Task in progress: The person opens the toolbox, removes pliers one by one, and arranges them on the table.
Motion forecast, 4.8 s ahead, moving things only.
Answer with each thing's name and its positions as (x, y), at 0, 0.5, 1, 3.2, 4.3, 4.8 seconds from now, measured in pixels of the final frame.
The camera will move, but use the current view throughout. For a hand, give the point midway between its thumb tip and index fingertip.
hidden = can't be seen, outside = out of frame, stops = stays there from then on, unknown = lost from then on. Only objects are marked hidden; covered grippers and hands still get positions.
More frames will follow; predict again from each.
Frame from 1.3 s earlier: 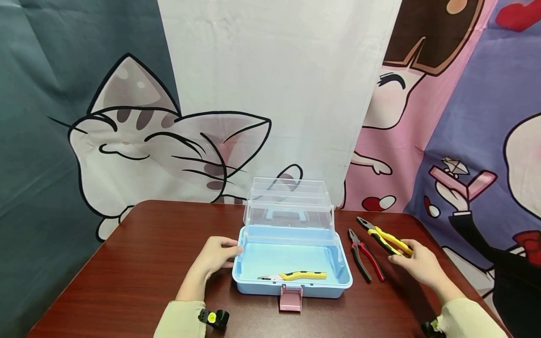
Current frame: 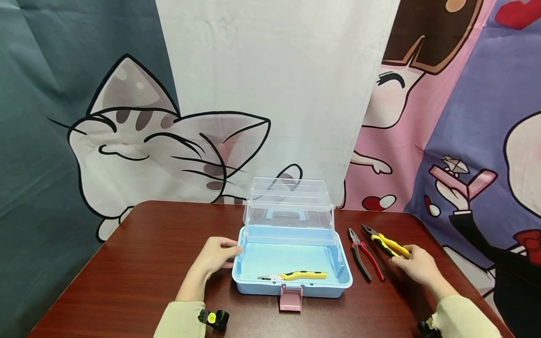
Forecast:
right hand: (399, 256) (399, 257) (395, 257) (389, 268) (386, 266) (383, 261)

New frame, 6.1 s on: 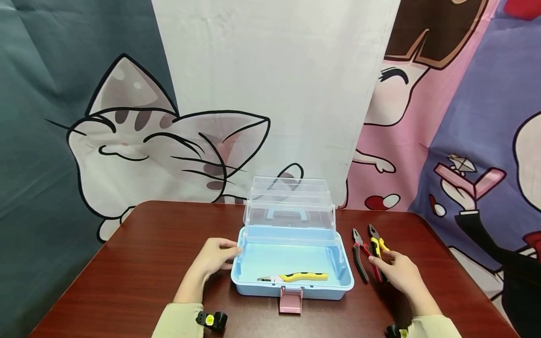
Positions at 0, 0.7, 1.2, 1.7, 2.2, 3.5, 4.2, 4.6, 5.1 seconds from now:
right hand: (379, 256) (373, 255) (359, 254) (349, 257) (345, 259) (323, 260) (307, 271) (305, 276) (303, 282)

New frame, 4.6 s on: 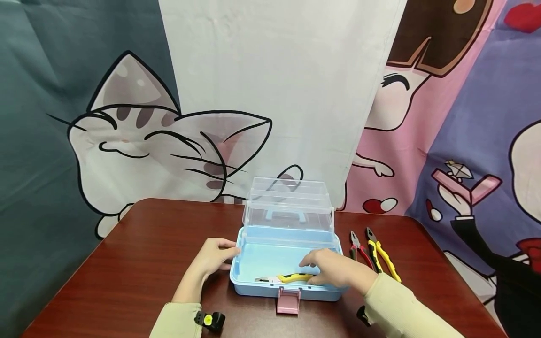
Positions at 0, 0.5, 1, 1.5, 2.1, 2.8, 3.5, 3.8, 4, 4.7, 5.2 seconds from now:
yellow and black pliers: (290, 278) (290, 278) (290, 277) (289, 275) (288, 275) (287, 271) (288, 267) (290, 262) (291, 260) (297, 254) (298, 253)
right hand: (303, 277) (301, 283) (301, 283) (300, 279) (305, 280) (301, 274) (302, 271) (304, 270) (305, 268) (310, 263) (313, 262)

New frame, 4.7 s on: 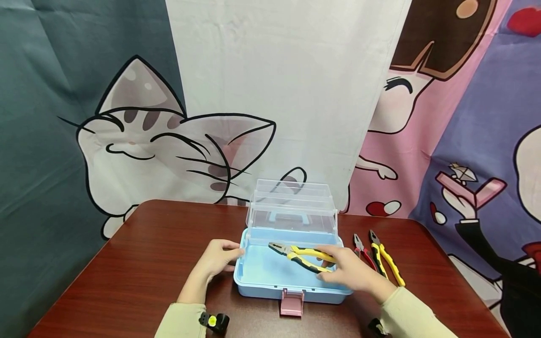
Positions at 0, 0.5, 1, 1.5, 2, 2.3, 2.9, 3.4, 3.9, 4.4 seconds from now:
yellow and black pliers: (300, 255) (302, 254) (306, 253) (315, 252) (324, 249) (328, 250) (335, 249) (343, 249) (350, 250) (356, 249)
right hand: (314, 265) (316, 264) (320, 264) (331, 263) (339, 262) (343, 264) (350, 264) (357, 266) (364, 265) (371, 266)

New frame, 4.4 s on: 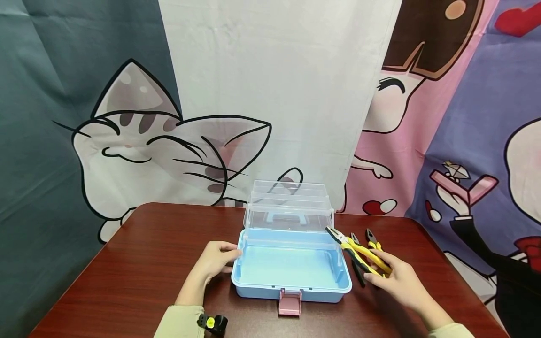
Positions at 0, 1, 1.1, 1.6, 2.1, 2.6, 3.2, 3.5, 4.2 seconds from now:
yellow and black pliers: (353, 248) (364, 250) (365, 250) (371, 249) (375, 250) (380, 248) (388, 247) (390, 247) (395, 247)
right hand: (368, 264) (378, 266) (379, 266) (383, 266) (389, 267) (392, 266) (398, 264) (401, 264) (405, 263)

